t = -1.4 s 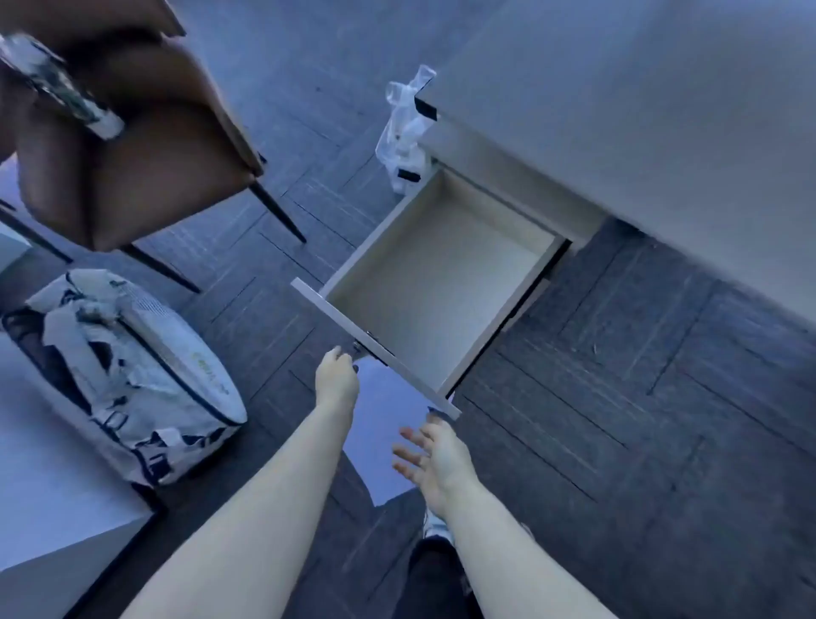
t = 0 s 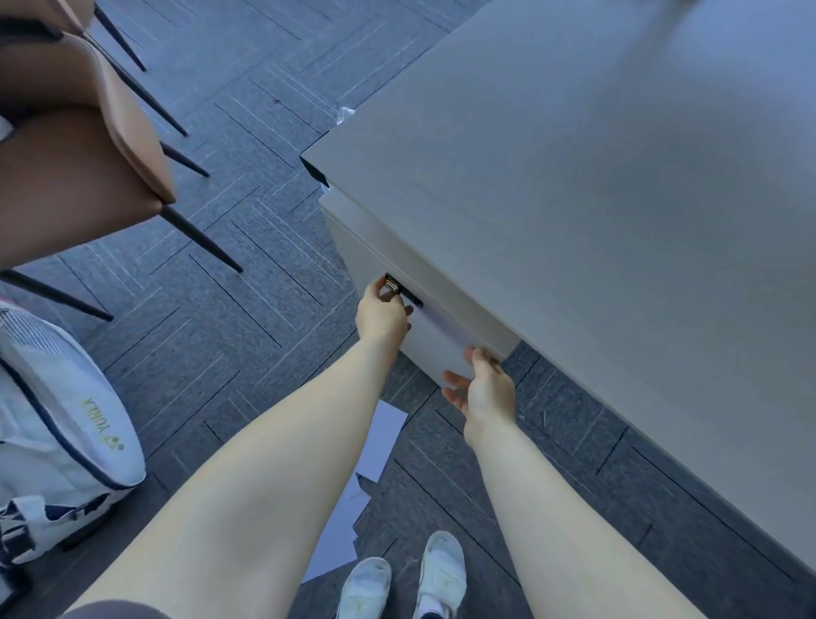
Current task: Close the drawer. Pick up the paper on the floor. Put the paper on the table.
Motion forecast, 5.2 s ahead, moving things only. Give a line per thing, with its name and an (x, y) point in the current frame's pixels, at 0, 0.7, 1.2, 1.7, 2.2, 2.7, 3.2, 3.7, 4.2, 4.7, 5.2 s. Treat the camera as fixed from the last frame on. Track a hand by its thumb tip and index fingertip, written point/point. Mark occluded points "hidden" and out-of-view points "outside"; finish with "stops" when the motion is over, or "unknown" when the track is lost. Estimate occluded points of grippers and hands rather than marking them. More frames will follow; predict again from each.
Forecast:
stack of white paper sheets: (353, 491) (353, 491) (353, 491) (353, 491) (320, 476) (319, 485) (329, 457) (344, 446) (327, 453) (227, 429) outside
left hand: (393, 299)/(385, 277) (387, 286)/(383, 297) (342, 384)/(341, 376) (261, 541)/(258, 544) (277, 526)/(262, 539) (281, 515)/(274, 520) (287, 477)/(286, 473) (303, 459)/(300, 474) (305, 467)/(302, 454) (168, 461)/(161, 435) outside
right hand: (479, 350)/(466, 347) (480, 351)/(465, 347) (398, 394)/(390, 394) (318, 482)/(333, 465) (336, 458)/(338, 464) (322, 476)/(324, 476) (334, 435)/(339, 431) (359, 418)/(363, 409) (337, 434)/(342, 429) (262, 420)/(274, 399) outside

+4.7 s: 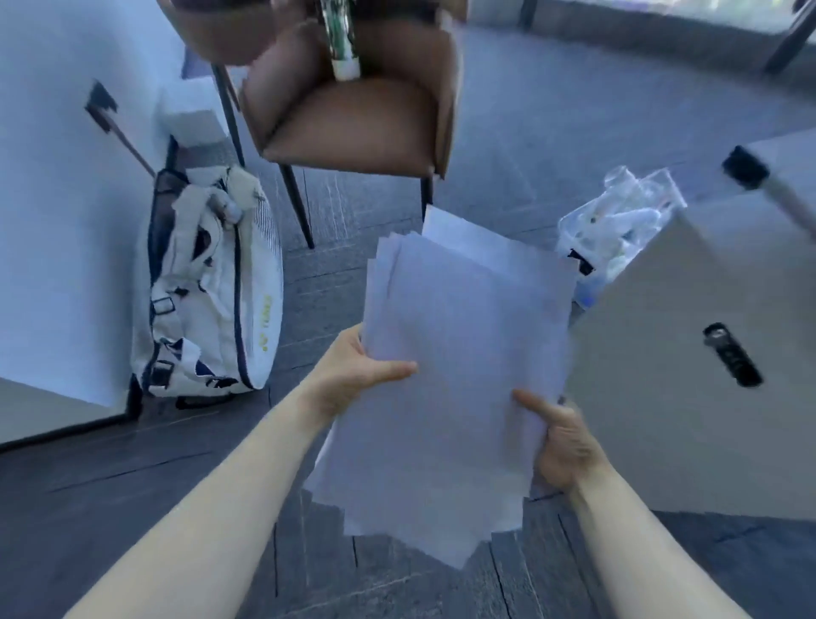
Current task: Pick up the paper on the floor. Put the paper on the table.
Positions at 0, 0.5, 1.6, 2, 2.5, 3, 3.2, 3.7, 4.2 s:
stack of white paper sheets: (446, 383) hidden hidden hidden outside outside outside outside outside

